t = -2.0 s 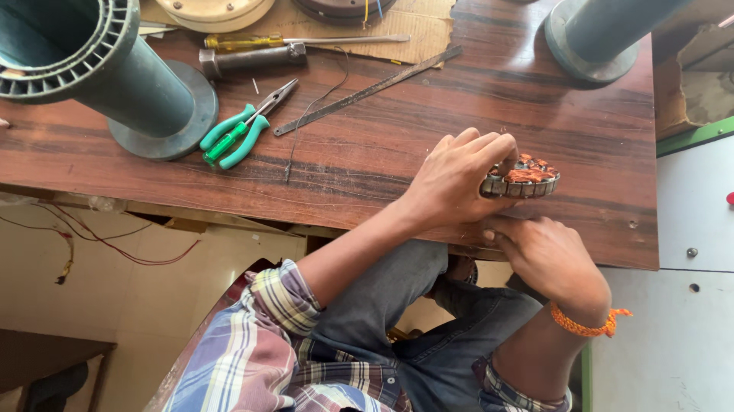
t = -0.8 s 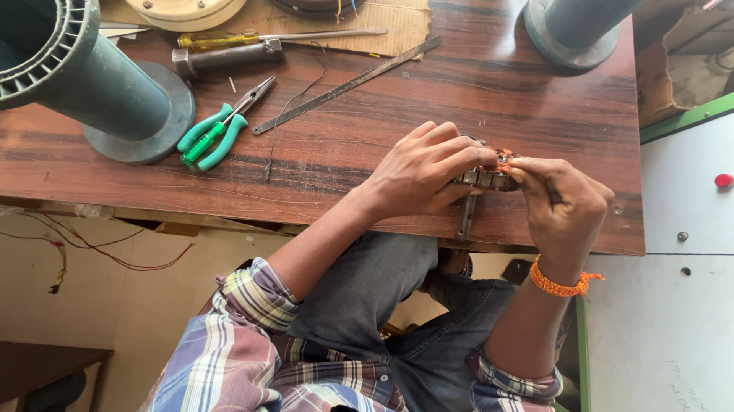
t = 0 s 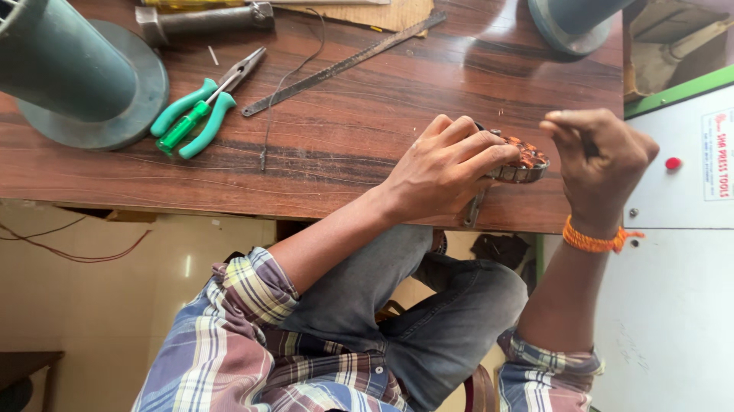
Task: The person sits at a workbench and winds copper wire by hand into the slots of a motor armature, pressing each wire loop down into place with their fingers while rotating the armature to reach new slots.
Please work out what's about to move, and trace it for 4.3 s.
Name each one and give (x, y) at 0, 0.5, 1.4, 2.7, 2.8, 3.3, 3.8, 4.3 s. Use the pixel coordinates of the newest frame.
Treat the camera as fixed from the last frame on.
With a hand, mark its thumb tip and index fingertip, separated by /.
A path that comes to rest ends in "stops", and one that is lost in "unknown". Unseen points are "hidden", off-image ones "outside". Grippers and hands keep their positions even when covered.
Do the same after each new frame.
thin copper wire: (541, 125) (533, 113) (508, 195) (525, 113) (530, 123) (476, 188) (537, 185) (545, 153)
left hand: (493, 184)/(515, 149) (526, 144)/(525, 120) (511, 184)/(528, 139) (518, 134)/(517, 116) (508, 137)/(518, 129) (496, 137)/(515, 128) (508, 181)/(533, 150) (512, 186)/(521, 150)
right hand: (543, 121)/(559, 121) (539, 108)/(546, 111) (510, 196)/(512, 201) (526, 110)/(537, 108) (531, 120)/(543, 121) (474, 189)/(477, 199) (552, 187)/(559, 192) (547, 149)/(557, 148)

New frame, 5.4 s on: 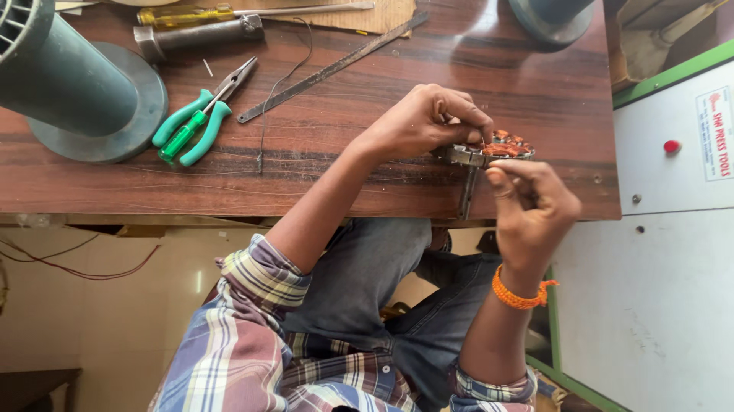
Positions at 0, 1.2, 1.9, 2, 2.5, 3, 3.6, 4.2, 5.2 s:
copper-wound motor armature: (485, 152) (502, 155) (499, 153) (500, 153) (500, 156) (499, 154) (499, 153) (493, 151) (502, 151)
thin copper wire: (486, 165) (526, 185) (527, 172) (530, 171) (535, 147) (525, 131) (522, 138) (481, 180) (533, 132)
left hand: (479, 138)/(492, 129) (498, 179)/(515, 143) (494, 178)/(511, 142) (494, 177)/(513, 140) (495, 179)/(514, 140) (497, 179)/(513, 144) (509, 138)/(521, 126) (487, 142)/(503, 125) (505, 178)/(519, 139)
right hand: (492, 167)/(503, 167) (533, 188)/(540, 188) (530, 167)/(542, 173) (531, 168)/(546, 170) (537, 143)/(550, 148) (529, 127)/(539, 125) (523, 136)/(536, 138) (482, 185)/(485, 191) (539, 129)/(549, 128)

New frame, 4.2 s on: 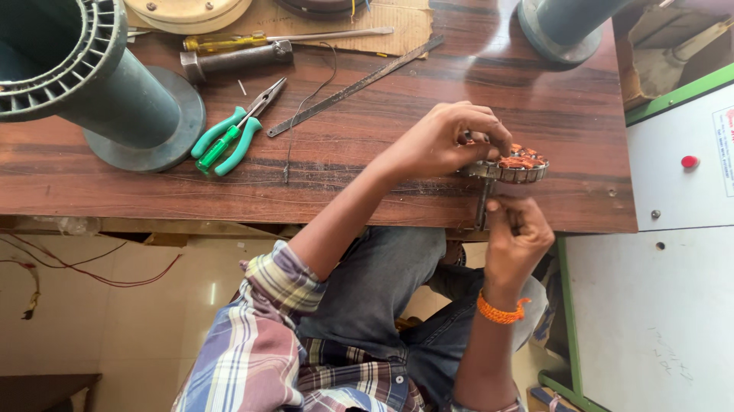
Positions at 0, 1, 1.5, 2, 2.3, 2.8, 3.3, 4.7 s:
thin copper wire: (493, 195) (543, 148) (530, 135) (520, 170) (503, 192) (554, 194) (532, 147) (495, 206)
left hand: (499, 157)/(514, 141) (517, 192)/(529, 154) (533, 174)/(506, 158) (501, 153)/(515, 143) (502, 154)/(516, 145) (518, 191)/(535, 151) (516, 191)/(530, 153) (511, 169)/(517, 144)
right hand: (494, 199)/(497, 204) (549, 144)/(559, 144) (533, 134)/(542, 130) (522, 170)/(535, 169) (502, 194)/(508, 199) (567, 193)/(575, 198) (537, 141)/(544, 140) (494, 210)/(496, 212)

